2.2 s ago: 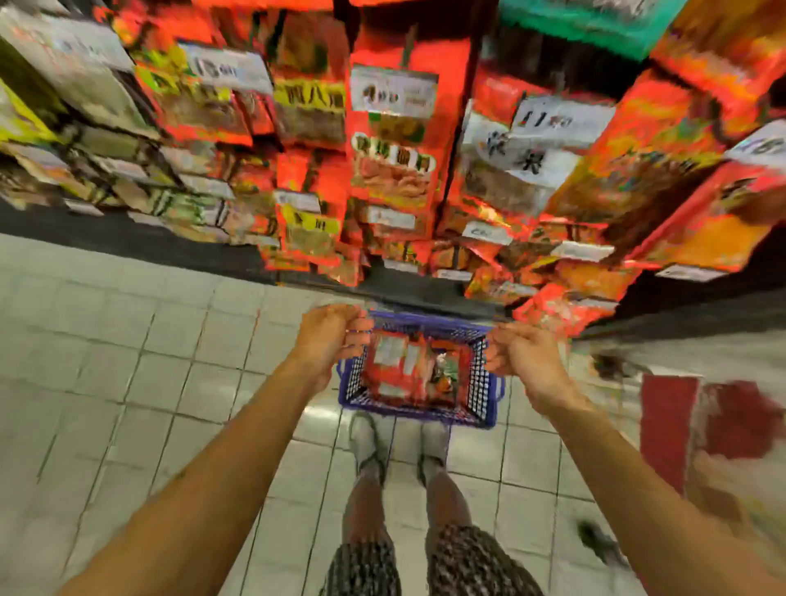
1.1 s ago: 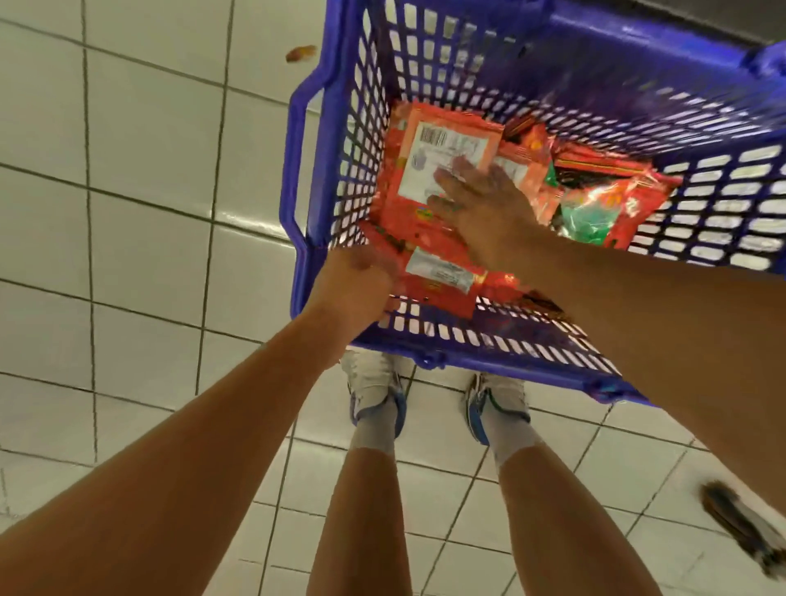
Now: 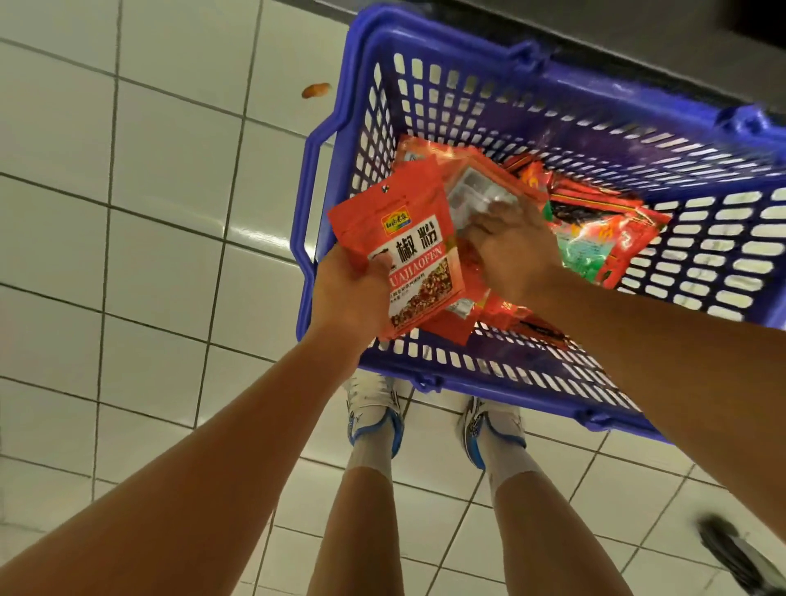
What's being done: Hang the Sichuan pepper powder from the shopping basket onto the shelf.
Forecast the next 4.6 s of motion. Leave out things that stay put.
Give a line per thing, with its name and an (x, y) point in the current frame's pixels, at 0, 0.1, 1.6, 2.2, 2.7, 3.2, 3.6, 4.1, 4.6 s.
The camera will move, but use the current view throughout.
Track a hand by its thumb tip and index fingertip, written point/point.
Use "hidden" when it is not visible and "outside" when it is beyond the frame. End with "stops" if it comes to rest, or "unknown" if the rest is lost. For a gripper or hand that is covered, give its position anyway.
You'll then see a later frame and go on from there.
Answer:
right hand: (473, 256)/(469, 229) (499, 229)/(499, 228) unknown

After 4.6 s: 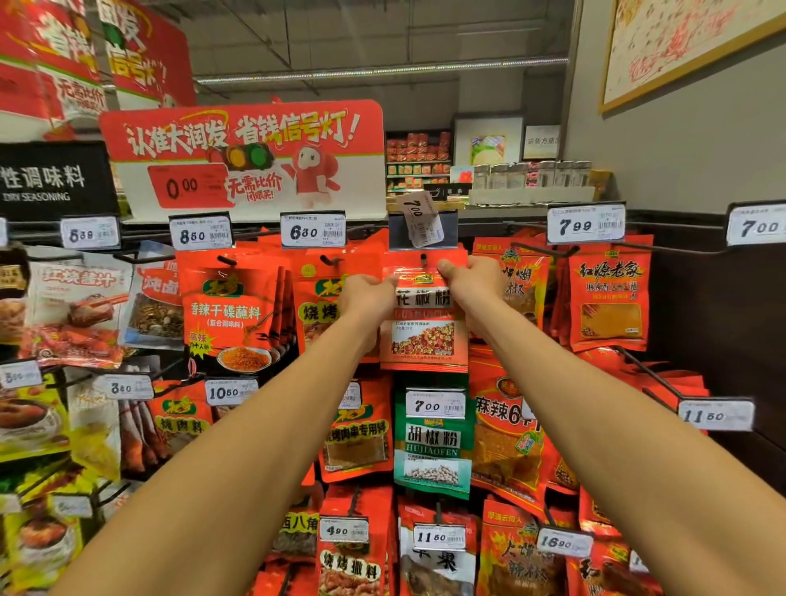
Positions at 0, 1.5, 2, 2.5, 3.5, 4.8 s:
red Sichuan pepper powder packet: (424, 312) hidden hidden hidden hidden (404, 330)
red Sichuan pepper powder packet: hidden outside outside outside outside (331, 535)
red Sichuan pepper powder packet: hidden hidden hidden hidden outside (417, 534)
left hand: (393, 273)/(386, 282) outside outside outside outside (308, 503)/(319, 508)
right hand: (439, 257)/(443, 272) outside outside outside outside (421, 474)/(411, 475)

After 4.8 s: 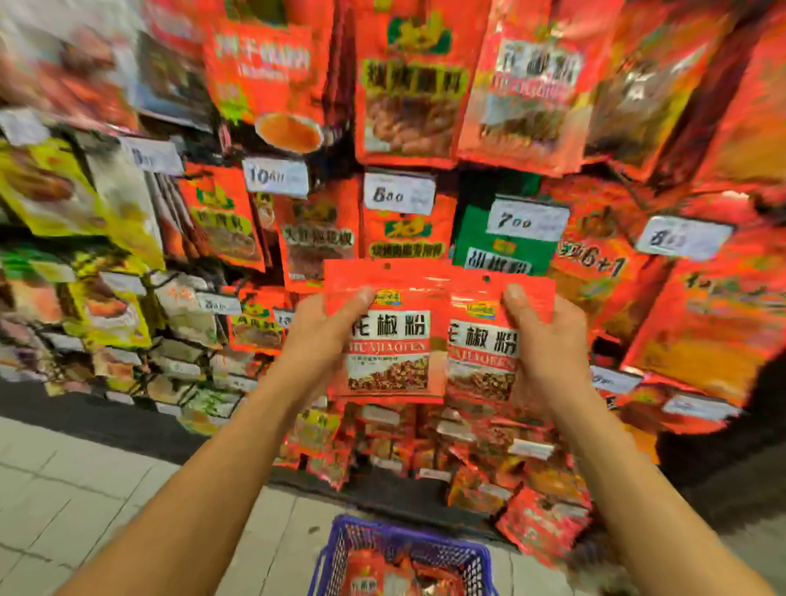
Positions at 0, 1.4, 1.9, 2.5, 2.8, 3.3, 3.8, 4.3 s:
red Sichuan pepper powder packet: (387, 332) (452, 114) (441, 110) (450, 112) (452, 114) (515, 98) (558, 72) (557, 65)
red Sichuan pepper powder packet: (494, 342) (585, 62) (578, 49) (579, 63) (560, 71) hidden hidden hidden
left hand: (369, 297)/(381, 303) (452, 7)/(451, 28) (436, 15)/(438, 32) (450, 16)/(448, 29) (450, 16)/(449, 33) outside/(511, 14) outside outside
right hand: (507, 285)/(497, 283) outside outside outside outside/(602, 2) outside outside outside

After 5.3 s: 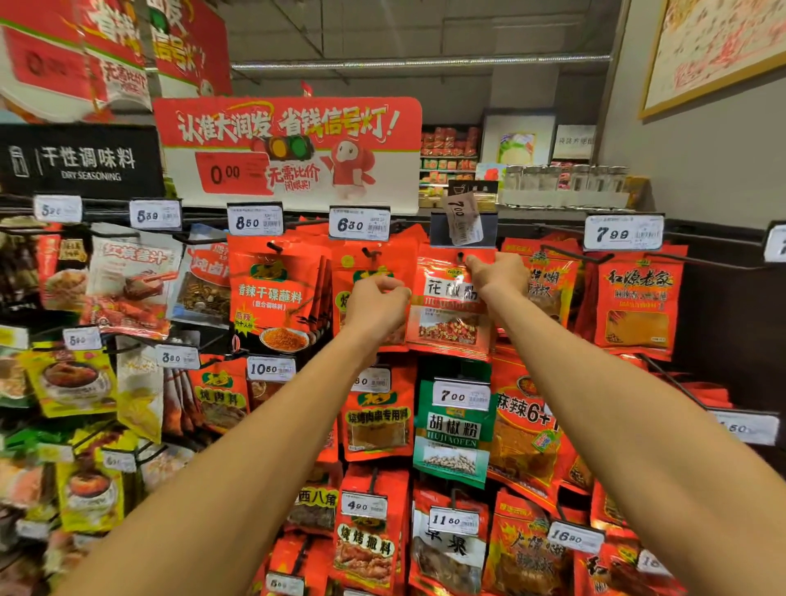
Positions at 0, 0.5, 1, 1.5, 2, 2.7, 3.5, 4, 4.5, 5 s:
red Sichuan pepper powder packet: (451, 304) (430, 294) stops
red Sichuan pepper powder packet: hidden hidden outside outside outside outside outside outside outside (389, 416)
red Sichuan pepper powder packet: hidden hidden hidden hidden hidden hidden outside outside outside (475, 409)
left hand: (405, 291)/(410, 289) (373, 333)/(383, 335) (352, 588)/(360, 593) outside outside outside outside outside (348, 588)/(351, 595) (371, 376)/(377, 375)
right hand: (466, 251)/(480, 262) (507, 312)/(497, 320) outside outside outside outside outside outside (442, 583)/(436, 580) (478, 350)/(475, 351)

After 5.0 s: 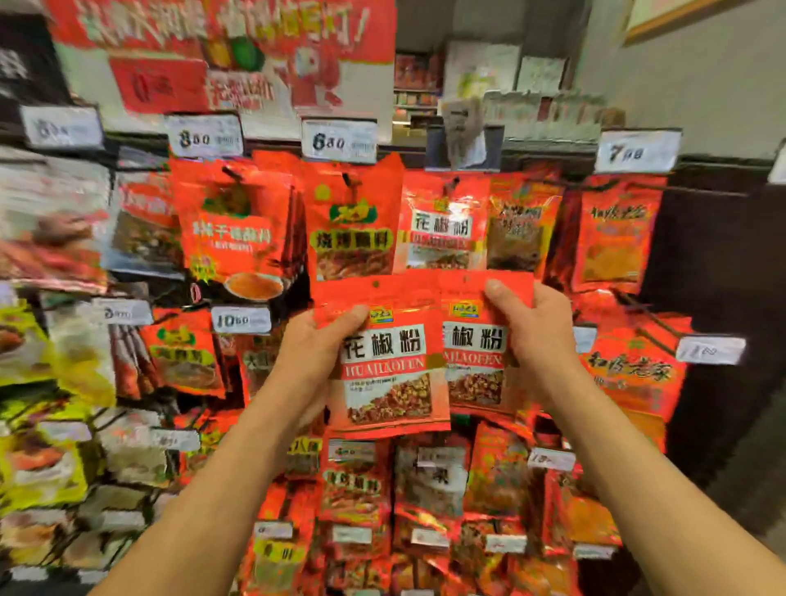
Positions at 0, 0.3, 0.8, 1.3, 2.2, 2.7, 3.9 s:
red Sichuan pepper powder packet: (383, 356) (398, 301) (402, 268) (409, 262) (432, 255) (455, 242) (443, 217)
red Sichuan pepper powder packet: (481, 344) (486, 269) (470, 237) (480, 233) (486, 236) hidden hidden
left hand: (364, 315)/(370, 314) (384, 248)/(388, 255) (399, 212)/(398, 223) (398, 206)/(401, 214) (419, 188)/(420, 206) (445, 178)/(442, 186) (366, 360)/(375, 366)
right hand: (485, 281)/(480, 282) (484, 201)/(481, 222) (481, 174)/(478, 198) (479, 171)/(479, 199) (477, 168)/(477, 194) (486, 174)/(483, 200) (485, 386)/(480, 394)

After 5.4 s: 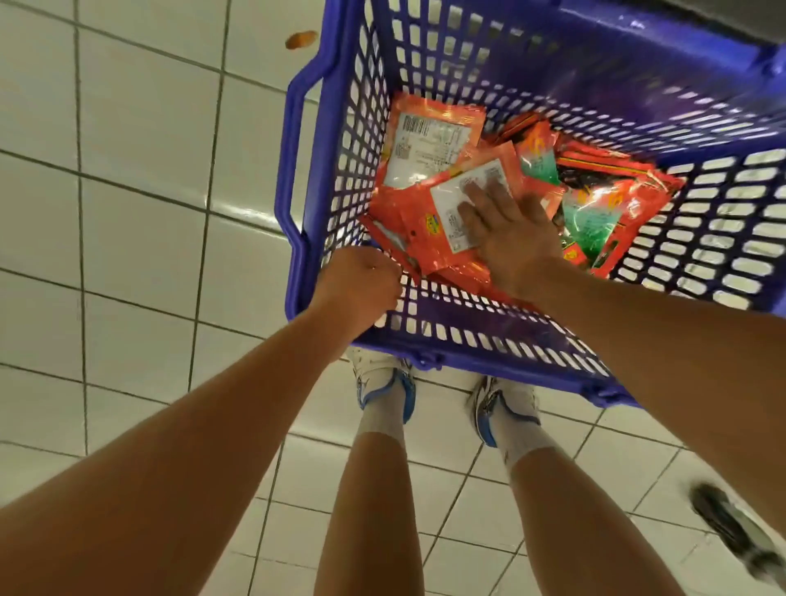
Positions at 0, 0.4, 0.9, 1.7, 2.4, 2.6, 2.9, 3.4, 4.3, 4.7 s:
red Sichuan pepper powder packet: (464, 210) (441, 210) (391, 263) (480, 289) hidden hidden hidden hidden hidden hidden
red Sichuan pepper powder packet: hidden (504, 172) (484, 215) (613, 282) hidden hidden hidden hidden hidden hidden
left hand: (388, 273)/(396, 286) (432, 248)/(423, 233) (382, 249)/(388, 225) (498, 211)/(488, 221) unknown
right hand: (488, 255)/(466, 196) (491, 220)/(486, 233) (499, 273)/(446, 218) (673, 182)/(625, 199) unknown

